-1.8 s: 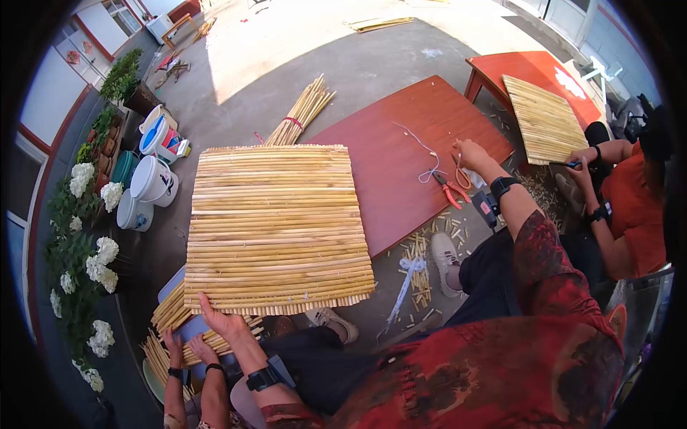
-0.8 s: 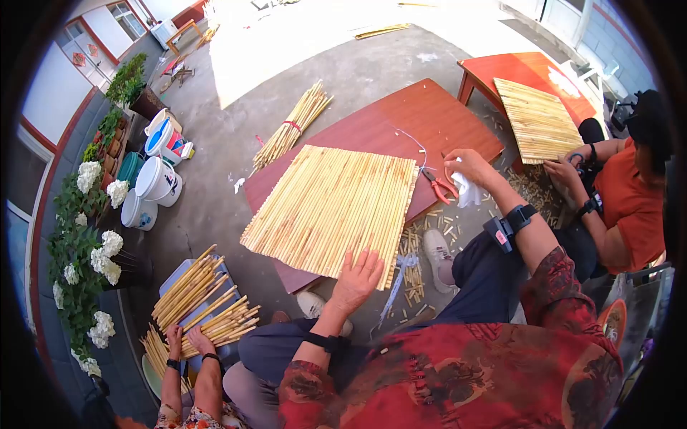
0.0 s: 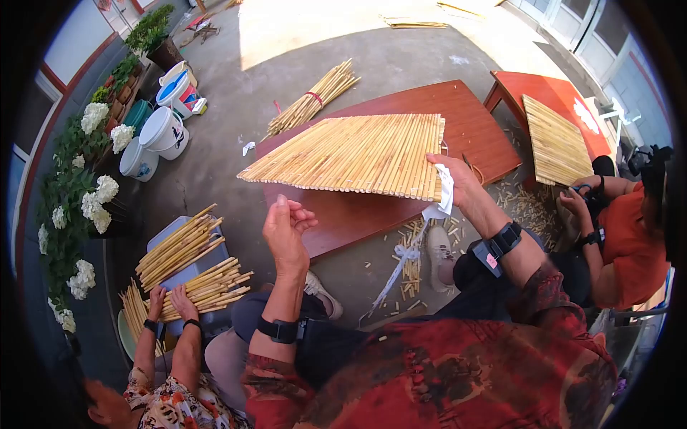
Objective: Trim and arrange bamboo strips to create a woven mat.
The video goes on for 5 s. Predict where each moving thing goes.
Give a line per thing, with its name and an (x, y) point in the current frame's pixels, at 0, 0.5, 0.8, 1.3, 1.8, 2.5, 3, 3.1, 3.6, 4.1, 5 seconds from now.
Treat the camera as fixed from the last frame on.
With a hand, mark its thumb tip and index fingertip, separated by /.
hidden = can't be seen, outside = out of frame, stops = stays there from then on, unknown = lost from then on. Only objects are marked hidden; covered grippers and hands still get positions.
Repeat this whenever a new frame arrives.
square woven bamboo mat: (360, 153) (303, 150) (230, 156) (233, 163) (246, 164) (302, 174) (341, 198) (347, 201) (354, 197) (351, 205) (346, 202)
white cloth rag: (442, 193) (381, 192) (332, 244) (334, 81) (362, 137) (466, 140) (467, 153) stops
left hand: (277, 200)/(291, 200) (240, 197)/(239, 187) (197, 202)/(198, 195) (197, 201)/(199, 199) (206, 196)/(209, 194) (268, 193)/(266, 188) (343, 256)/(359, 255) (350, 262)/(369, 264) (350, 206)/(339, 189) (354, 206)/(343, 187) unknown
right hand: (428, 153)/(414, 154) (364, 160)/(359, 153) (333, 247)/(319, 243) (337, 89)/(328, 85) (368, 136)/(362, 135) (460, 132)/(463, 118) (384, 181)/(384, 169) (386, 187)/(386, 174) (429, 213)/(436, 220) (428, 216)/(428, 233) (361, 166)/(363, 148)

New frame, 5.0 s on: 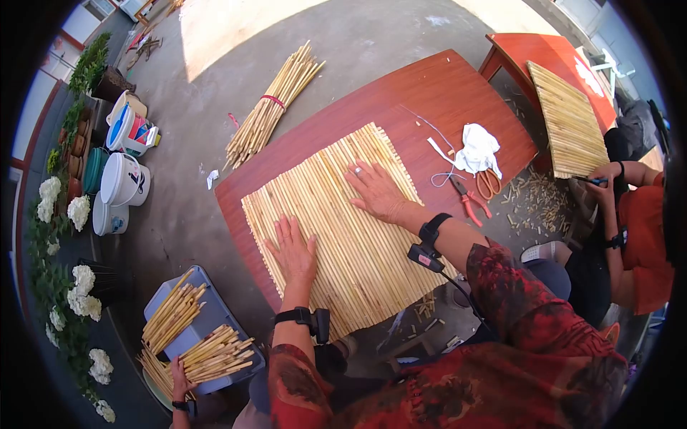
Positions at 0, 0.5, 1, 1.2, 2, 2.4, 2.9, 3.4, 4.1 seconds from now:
square woven bamboo mat: (338, 227) (338, 227) (338, 227) (338, 227) (338, 227) (346, 226) (352, 237) (352, 241) (343, 245)
right hand: (354, 199)/(352, 172) (351, 198)/(347, 170) (362, 241)/(355, 212) (365, 251)/(359, 224) (413, 217)/(413, 198) (447, 256)/(446, 251) (469, 245)/(477, 232) (420, 265)/(426, 240) (390, 254)/(389, 228)

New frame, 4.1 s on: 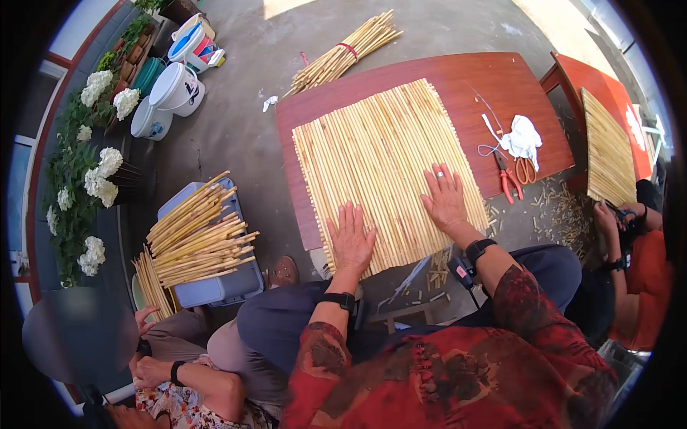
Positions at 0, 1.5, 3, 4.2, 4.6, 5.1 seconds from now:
left hand: (374, 228)/(358, 206) (343, 253)/(343, 255) (338, 248)/(340, 250) (386, 215)/(370, 191) unknown
right hand: (425, 196)/(431, 171) (443, 240)/(439, 238) (431, 253)/(430, 247) (422, 212)/(431, 187) (423, 194)/(430, 168) (420, 167)/(428, 145)

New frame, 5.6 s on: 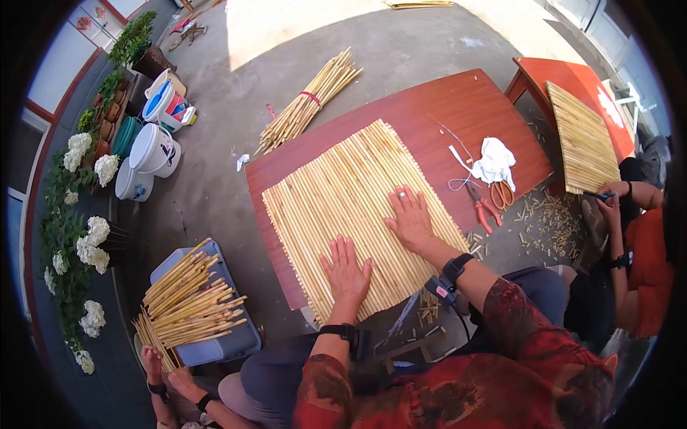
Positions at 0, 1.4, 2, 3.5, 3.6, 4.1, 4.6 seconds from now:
left hand: (372, 257)/(351, 235) (318, 309)/(314, 304) (320, 300)/(326, 299) (321, 302)/(322, 291) (328, 304)/(330, 297) (333, 307)/(309, 292) unknown
right hand: (392, 220)/(398, 193) (427, 290)/(428, 284) (416, 275)/(415, 271) (416, 279)/(411, 276) (411, 287)/(411, 285) (455, 281)/(445, 272) (538, 223)/(525, 218)

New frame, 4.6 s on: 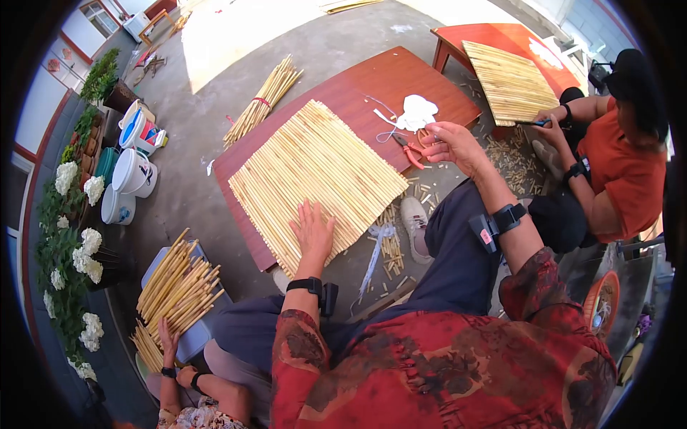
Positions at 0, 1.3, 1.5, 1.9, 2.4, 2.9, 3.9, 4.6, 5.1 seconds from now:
right hand: (431, 129)/(423, 133) (420, 128)/(414, 132) (422, 130)/(415, 134) (414, 128)/(408, 136) (404, 127)/(402, 135) (405, 128)/(402, 135) (401, 132)/(398, 136) (401, 133)/(399, 137) unknown

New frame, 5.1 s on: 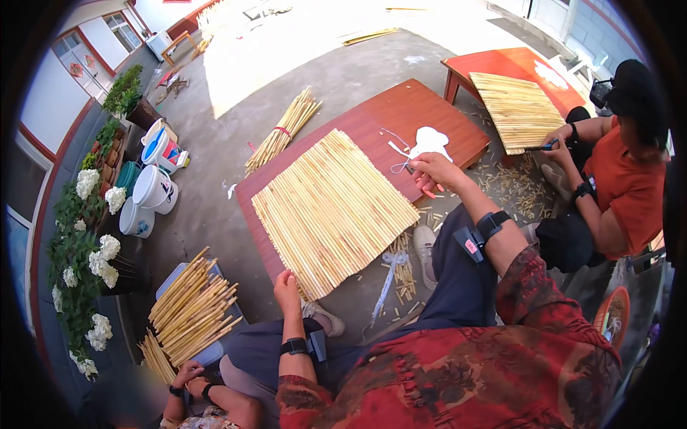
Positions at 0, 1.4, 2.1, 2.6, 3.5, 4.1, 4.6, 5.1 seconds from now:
left hand: (289, 276)/(284, 273) (358, 289)/(362, 290) (323, 269)/(326, 267) (323, 230)/(306, 218) (331, 221)/(315, 206) (331, 223)/(317, 207) (332, 227)/(320, 210) (288, 222)/(271, 212)

